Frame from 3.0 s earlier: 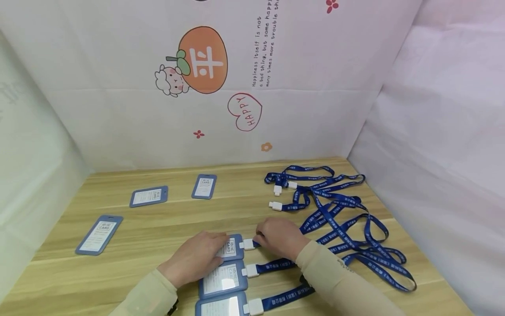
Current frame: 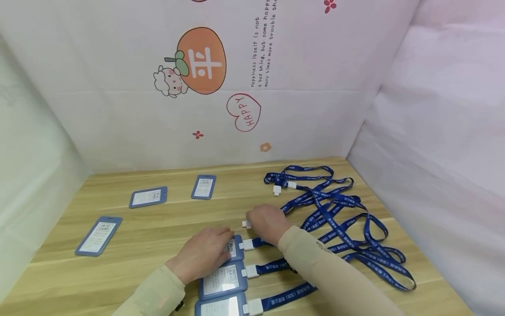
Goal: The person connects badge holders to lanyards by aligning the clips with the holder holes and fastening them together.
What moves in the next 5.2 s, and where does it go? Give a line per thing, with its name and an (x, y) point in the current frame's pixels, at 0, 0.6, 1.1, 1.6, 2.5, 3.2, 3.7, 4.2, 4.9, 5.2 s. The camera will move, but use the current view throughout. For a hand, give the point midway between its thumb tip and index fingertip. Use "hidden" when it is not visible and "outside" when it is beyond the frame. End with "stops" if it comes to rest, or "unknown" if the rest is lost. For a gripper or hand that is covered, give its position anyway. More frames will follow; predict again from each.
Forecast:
blue badge holder: (99, 236) (99, 236) (99, 236) (99, 236) (99, 236) (102, 228) (101, 231) (105, 231) (120, 235) (132, 234)
left hand: (237, 243) (236, 250) (236, 249) (233, 248) (179, 228) (121, 229) (112, 237) (110, 240) (128, 234) (138, 238)

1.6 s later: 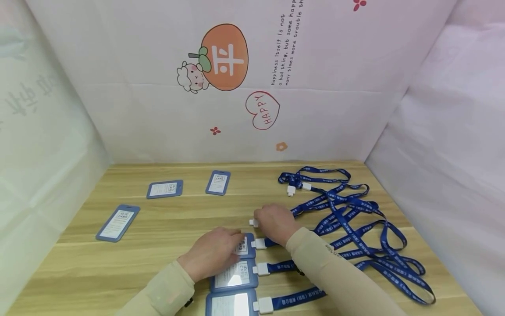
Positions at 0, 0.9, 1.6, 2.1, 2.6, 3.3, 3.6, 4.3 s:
blue badge holder: (118, 223) (118, 223) (123, 217) (121, 219) (125, 220) (139, 225) (151, 225) (174, 223)
left hand: (246, 245) (194, 222) (139, 219) (131, 226) (128, 229) (145, 225) (155, 229) (178, 225)

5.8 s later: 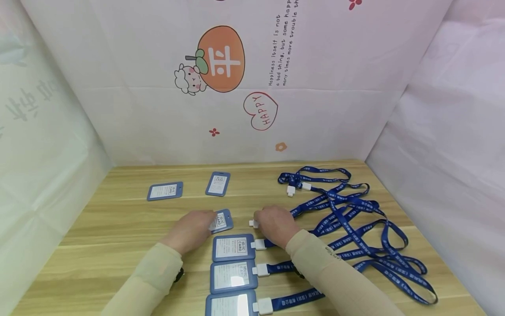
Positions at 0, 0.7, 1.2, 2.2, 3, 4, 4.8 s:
blue badge holder: (215, 222) (225, 223) (230, 222) (235, 224) stops
left hand: (219, 223) (229, 223) (233, 224) (239, 223) stops

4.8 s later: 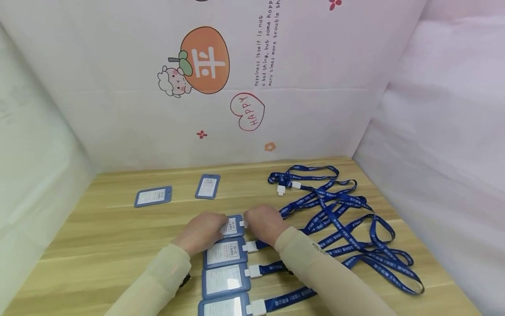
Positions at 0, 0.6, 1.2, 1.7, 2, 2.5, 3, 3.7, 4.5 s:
blue lanyard with white clip: (308, 199) (312, 201) (312, 202) (305, 199) (301, 198) (266, 216) stops
right hand: (253, 224) (253, 223) (257, 226) (261, 226) (262, 225) (274, 215) (286, 205) (283, 202) (298, 191)

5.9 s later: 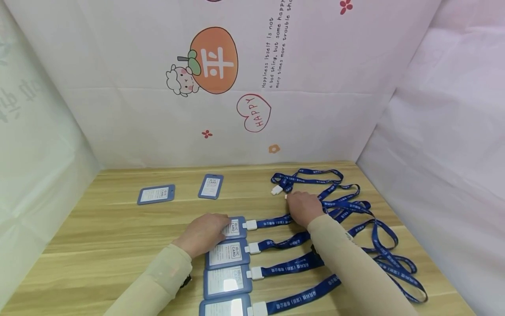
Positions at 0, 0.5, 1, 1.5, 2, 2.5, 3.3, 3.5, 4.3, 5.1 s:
blue lanyard with white clip: (341, 205) (333, 207) (326, 208) (318, 208) (313, 209) (310, 208) (308, 208) (308, 208) (299, 208) (323, 222)
right hand: (296, 203) (286, 208) (278, 209) (268, 210) (263, 212) (257, 212) (253, 214) (252, 215) (305, 215) (372, 247)

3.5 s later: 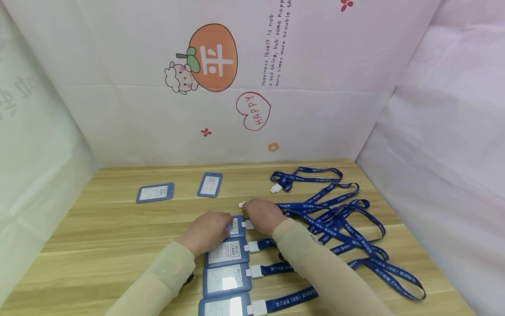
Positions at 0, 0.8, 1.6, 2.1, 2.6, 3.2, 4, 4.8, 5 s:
blue lanyard with white clip: (308, 207) (299, 207) (323, 221) (326, 219) (323, 197) (315, 193) stops
right hand: (251, 214) (304, 214) (370, 245) (368, 229) (355, 187) (351, 176) (365, 171) (289, 185) (272, 193)

